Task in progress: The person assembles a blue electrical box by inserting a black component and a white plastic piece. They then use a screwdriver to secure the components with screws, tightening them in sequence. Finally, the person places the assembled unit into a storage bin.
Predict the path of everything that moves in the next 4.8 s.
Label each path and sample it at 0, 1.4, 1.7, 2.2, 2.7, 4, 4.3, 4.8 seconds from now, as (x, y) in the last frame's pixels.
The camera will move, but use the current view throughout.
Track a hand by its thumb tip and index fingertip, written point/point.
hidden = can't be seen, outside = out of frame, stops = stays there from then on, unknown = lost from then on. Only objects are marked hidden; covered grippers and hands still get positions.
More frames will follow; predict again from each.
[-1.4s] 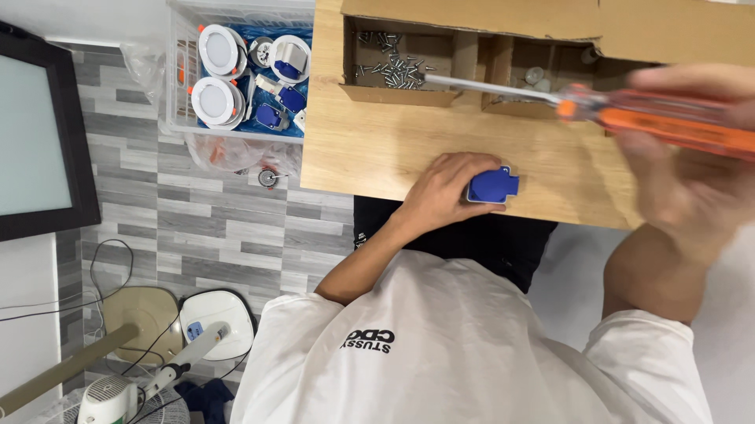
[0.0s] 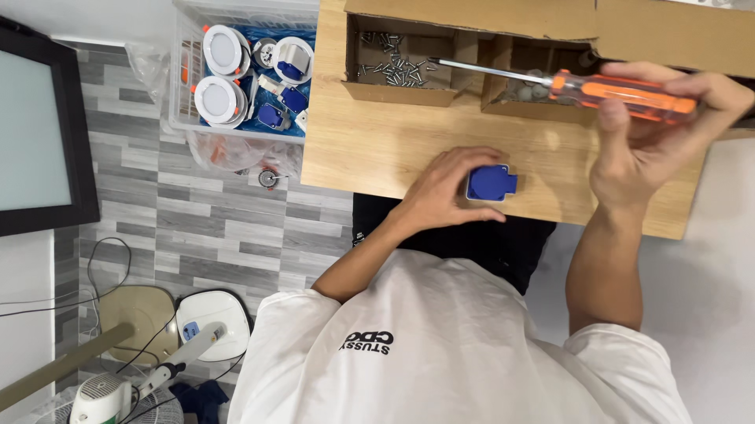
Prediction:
orange-handled screwdriver: (569, 87) (602, 201) (617, 225) (647, 232) (625, 210) (598, 212) (595, 218) (593, 212)
small silver screw: (432, 60) (468, 188) (483, 197) (510, 213) (521, 201) stops
left hand: (501, 222)/(494, 162) (461, 188)/(465, 186) (477, 205)/(480, 205) (499, 211)/(496, 169) (487, 207)/(494, 170) (496, 222)/(491, 179) stops
right hand: (616, 95)/(673, 91) (645, 214)/(703, 199) (674, 243)/(678, 218) (723, 258)/(713, 205) (655, 221)/(751, 191) (577, 240)/(659, 186) (608, 238)/(629, 203) (599, 247)/(648, 191)

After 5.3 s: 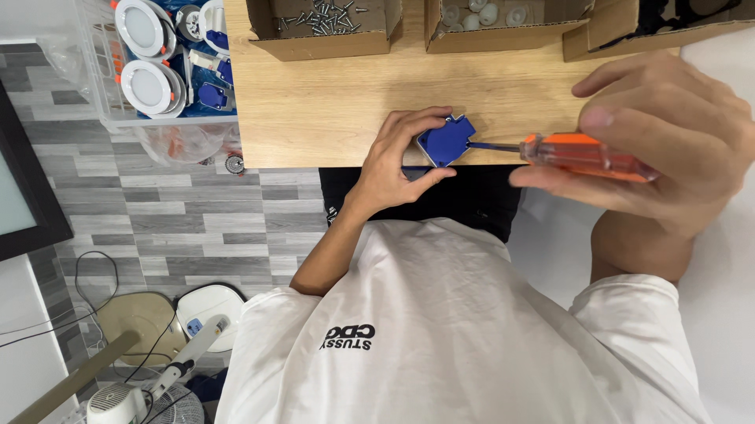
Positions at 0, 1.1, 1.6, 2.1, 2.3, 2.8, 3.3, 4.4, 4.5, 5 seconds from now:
orange-handled screwdriver: (543, 150) (535, 154) (534, 162) (527, 151) (524, 165) (527, 149) (519, 155) (521, 138) (520, 137) (585, 122)
right hand: (509, 180)/(595, 138) (508, 207)/(576, 132) (545, 193)/(556, 155) (496, 183)/(545, 128) (563, 174)/(535, 169) (488, 174)/(551, 120) (546, 181)/(535, 152) (519, 168)/(573, 96) (518, 168)/(577, 96) (672, 143)/(593, 115)

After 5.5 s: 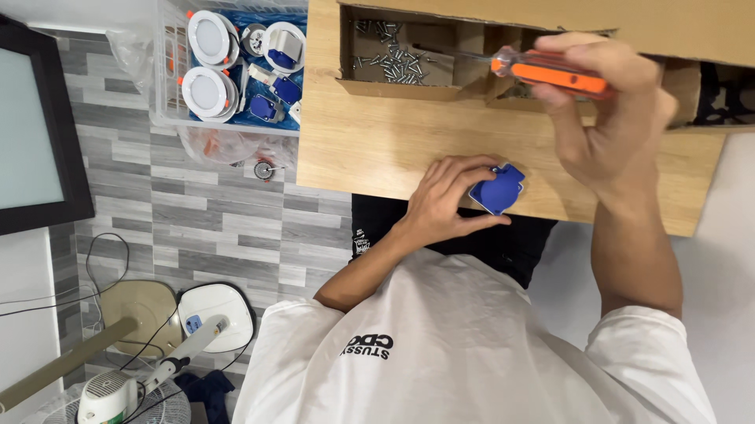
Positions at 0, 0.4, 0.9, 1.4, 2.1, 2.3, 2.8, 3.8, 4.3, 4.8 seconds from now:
orange-handled screwdriver: (510, 62) (489, 49) (547, 62) (609, 179) (583, 194) (583, 193) (581, 196) (665, 237) (648, 226) (624, 235)
small silver screw: hidden hidden (426, 34) (441, 143) (431, 167) (429, 168) (432, 177) (529, 224) (545, 226) (547, 226)
left hand: (511, 220)/(492, 176) (512, 219)/(493, 174) (511, 225)/(496, 172) (444, 175)/(425, 140) (429, 169)/(431, 161) (428, 170)/(429, 161) (429, 180)/(433, 172) (502, 218)/(517, 181) (495, 219)/(512, 170) (501, 220)/(512, 172)
right hand: (543, 81)/(580, 57) (512, 62)/(539, 41) (592, 86)/(634, 68) (683, 209)/(734, 194) (655, 220)/(692, 204) (654, 219)/(692, 203) (652, 217)/(690, 199) (736, 250)/(717, 225) (670, 231)/outside (637, 261)/(697, 218)

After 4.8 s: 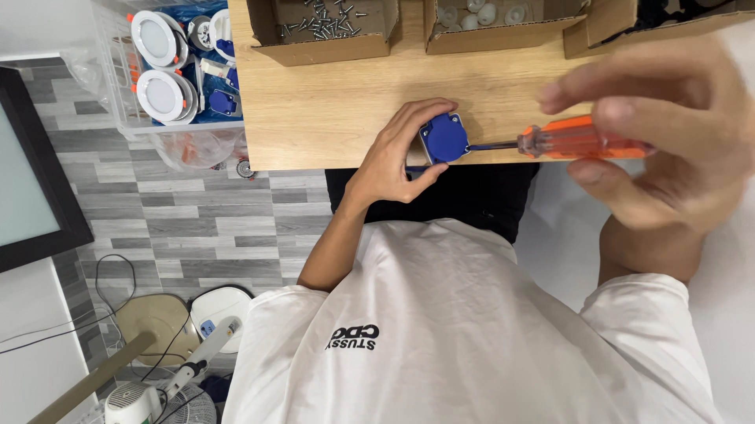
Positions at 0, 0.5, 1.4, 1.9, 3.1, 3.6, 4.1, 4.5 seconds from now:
orange-handled screwdriver: (545, 141) (545, 141) (545, 151) (538, 152) (535, 154) (530, 157) stops
right hand: (568, 169)/(606, 100) (521, 163)/(593, 104) (565, 169)/(566, 124) (575, 174)/(555, 135) (569, 177)/(562, 129) (541, 181)/(566, 144) (522, 184)/(549, 153) (568, 172)/(562, 151)

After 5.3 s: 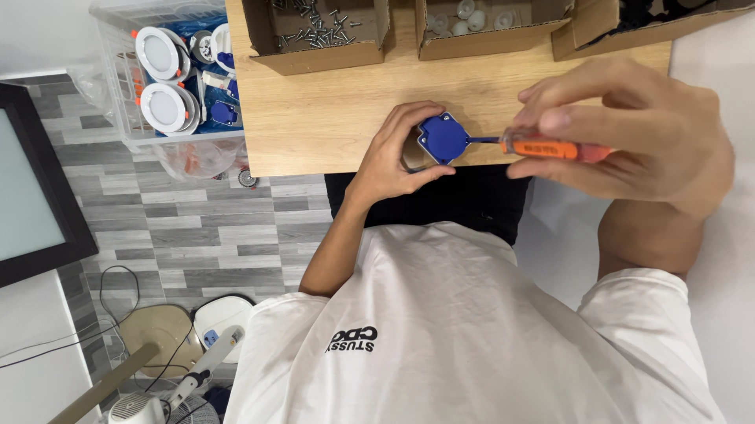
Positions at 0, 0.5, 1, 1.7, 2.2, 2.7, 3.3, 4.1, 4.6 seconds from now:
orange-handled screwdriver: (524, 144) (522, 141) (518, 135) (515, 127) (523, 107) (608, 64) outside (516, 90) (537, 184)
small silver screw: hidden hidden hidden hidden hidden hidden hidden (340, 69) (365, 160)
left hand: (456, 173)/(441, 111) (457, 174)/(440, 111) (458, 177)/(437, 113) (457, 176)/(433, 115) (460, 173)/(430, 117) (462, 161)/(430, 111) (461, 164)/(433, 114) (361, 121)/(347, 91) (377, 151)/(375, 141)
right hand: (513, 169)/(542, 128) (534, 153)/(549, 124) (559, 126)/(549, 104) (556, 122)/(555, 100) (500, 124)/(578, 41) (678, 44)/(635, 57) (413, 5)/outside (570, 104)/(649, 85) (593, 203)/(665, 204)

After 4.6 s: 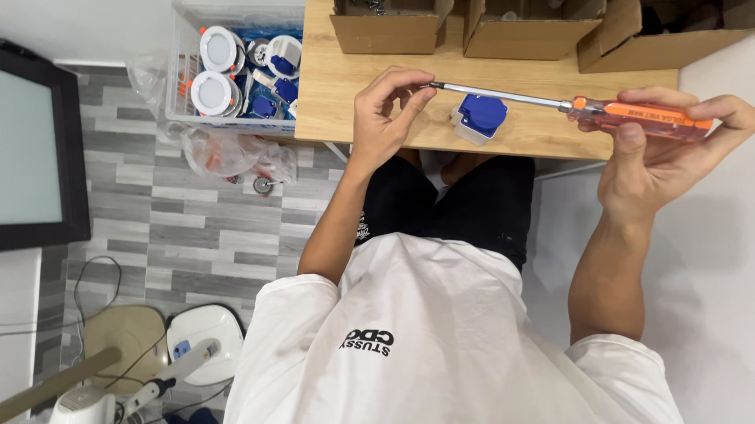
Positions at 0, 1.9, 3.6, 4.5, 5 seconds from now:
orange-handled screwdriver: (578, 108) (621, 56) (586, 46) (581, 54) (588, 50)
small silver screw: (426, 85) (520, 98) (522, 87) stops
left hand: (432, 90)/(432, 80) (486, 131)/(511, 94) (485, 136)/(498, 79) stops
right hand: (629, 118)/(691, 115) (666, 35)/(686, 18) (603, 49)/(599, 33) (568, 65)/(589, 57) (608, 52)/(589, 51)

